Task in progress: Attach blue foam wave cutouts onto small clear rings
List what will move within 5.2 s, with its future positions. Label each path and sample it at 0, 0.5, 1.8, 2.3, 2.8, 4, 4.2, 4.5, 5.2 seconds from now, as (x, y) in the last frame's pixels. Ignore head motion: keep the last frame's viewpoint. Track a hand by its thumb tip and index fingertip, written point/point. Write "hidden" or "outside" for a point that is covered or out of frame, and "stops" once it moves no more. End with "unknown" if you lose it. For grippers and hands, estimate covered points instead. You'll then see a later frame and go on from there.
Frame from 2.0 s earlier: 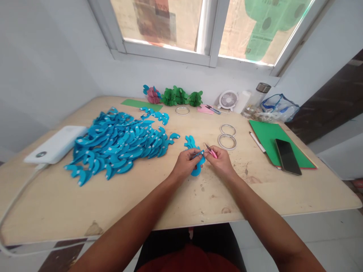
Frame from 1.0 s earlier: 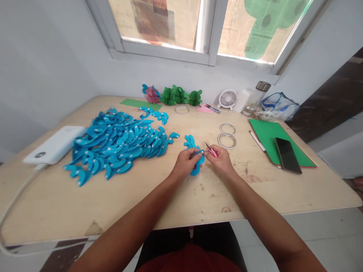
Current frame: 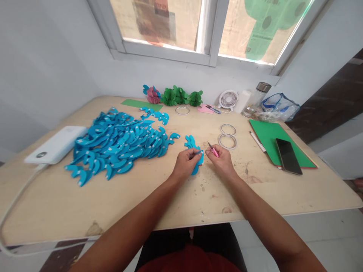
pink thread snips: (213, 150) (212, 151) (212, 150) (215, 149) (213, 149) (206, 153) (205, 154) (202, 157) (219, 147)
blue wave cutout: (200, 160) (200, 160) (200, 161) (202, 158) (202, 161) (197, 149) (197, 149) (195, 152) (192, 147)
left hand: (204, 154)/(203, 157) (204, 154)/(204, 156) (205, 155)/(204, 157) (202, 149)/(204, 155) (207, 156)/(203, 159) (199, 149)/(197, 148) (200, 148)/(199, 148) (198, 146)/(197, 151) (195, 146)/(193, 149)
right hand: (206, 152)/(207, 155) (205, 153)/(204, 153) (204, 154)/(204, 154) (206, 152)/(207, 154) (205, 152)/(206, 155) (206, 155)/(199, 143) (205, 157)/(197, 143) (204, 158)/(194, 147) (211, 147)/(206, 142)

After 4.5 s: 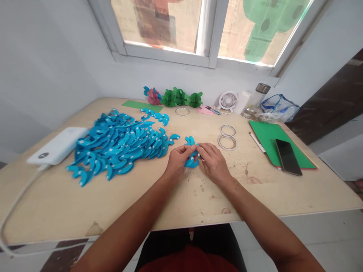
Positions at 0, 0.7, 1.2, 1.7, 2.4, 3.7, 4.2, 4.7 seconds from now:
pink thread snips: (202, 157) (218, 147) (209, 154) (208, 154) (214, 150) stops
blue wave cutout: (195, 153) (192, 147) (196, 149) (198, 148) (204, 143) stops
left hand: (198, 146)/(197, 151) (194, 146)/(192, 150) (198, 148)/(196, 150) (196, 147)/(194, 149) (183, 141)/(180, 151) (178, 137)/(177, 145) (201, 153)/(198, 144) (204, 159)/(203, 145)
right hand: (203, 158)/(194, 147) (210, 147)/(206, 142) (201, 155)/(201, 155) (201, 156)/(202, 159) (205, 152)/(207, 155) (207, 151)/(209, 155) (206, 151)/(208, 155) (203, 153)/(207, 157)

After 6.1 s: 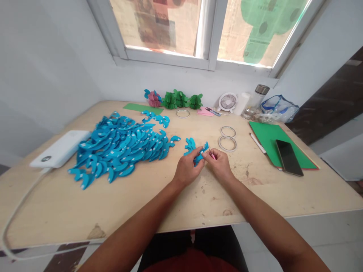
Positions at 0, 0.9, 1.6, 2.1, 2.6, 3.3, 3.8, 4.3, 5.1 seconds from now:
pink thread snips: (212, 153) (212, 155) (215, 151) (223, 149) (238, 141) (234, 141) (227, 148) (218, 151) (228, 143)
blue wave cutout: (203, 151) (199, 147) (186, 142) (178, 141) (187, 145) (198, 149) (196, 153) (196, 153) (197, 156)
white tape ring: (227, 144) (227, 144) (227, 144) (227, 144) (227, 144) (227, 144) (227, 144) (214, 144) (202, 147)
left hand: (203, 159)/(203, 148) (200, 154)/(198, 152) (191, 148)/(187, 146) (185, 146)/(181, 146) unknown
right hand: (202, 154)/(207, 161) (202, 154)/(207, 161) (207, 151)/(209, 157) (215, 147)/(215, 150) (231, 140)/(230, 141) (229, 141)/(228, 143) (227, 152)/(224, 148) (214, 151)/(212, 150) (221, 144)/(219, 143)

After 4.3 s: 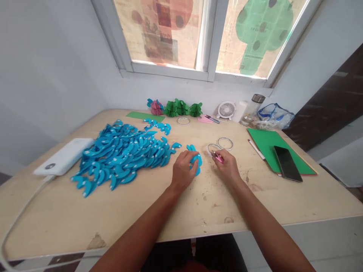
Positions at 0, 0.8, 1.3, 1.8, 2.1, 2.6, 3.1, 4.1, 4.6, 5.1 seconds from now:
pink thread snips: (218, 157) (227, 150) (228, 149) (228, 149) (222, 155) (225, 153) (228, 150) (228, 152) (213, 157) (212, 157)
white tape ring: (214, 150) (203, 154) (209, 156) (210, 157) (207, 154) (208, 156) (211, 155) (204, 155) stops
left hand: (195, 160)/(199, 154) (198, 158)/(198, 156) (205, 164)/(205, 161) (208, 170)/(211, 169) (210, 169)/(211, 164) (209, 171)/(212, 170) (206, 168)/(209, 164) (202, 159)/(200, 158) (203, 161)/(203, 161) (203, 162)/(205, 160)
right hand: (214, 157)/(212, 156) (221, 150)/(219, 149) (222, 150)/(218, 149) (221, 154)/(219, 148) (213, 160)/(214, 147) (217, 156)/(217, 145) (220, 155)/(218, 146) (227, 148)/(220, 151) (213, 157)/(211, 163) (211, 158)/(208, 163)

